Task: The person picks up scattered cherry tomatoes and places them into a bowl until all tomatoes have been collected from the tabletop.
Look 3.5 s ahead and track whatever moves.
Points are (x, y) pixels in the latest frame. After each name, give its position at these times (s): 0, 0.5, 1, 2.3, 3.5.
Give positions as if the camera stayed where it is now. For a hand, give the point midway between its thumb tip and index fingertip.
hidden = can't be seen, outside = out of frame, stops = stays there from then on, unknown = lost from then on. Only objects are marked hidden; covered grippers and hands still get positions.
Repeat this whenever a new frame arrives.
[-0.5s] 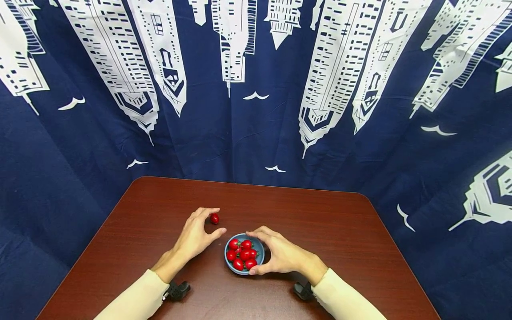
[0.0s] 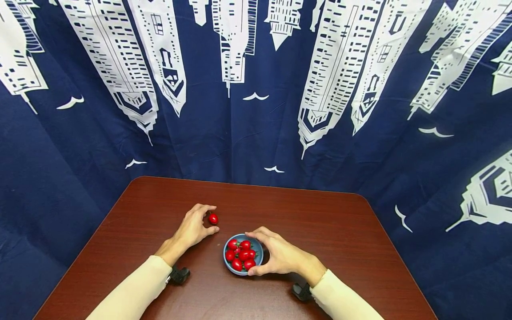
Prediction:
red cherry tomato: (213, 219) (212, 219) (211, 219) (234, 227) (245, 243)
left hand: (223, 218) (222, 219) (221, 220) (244, 230) (252, 238)

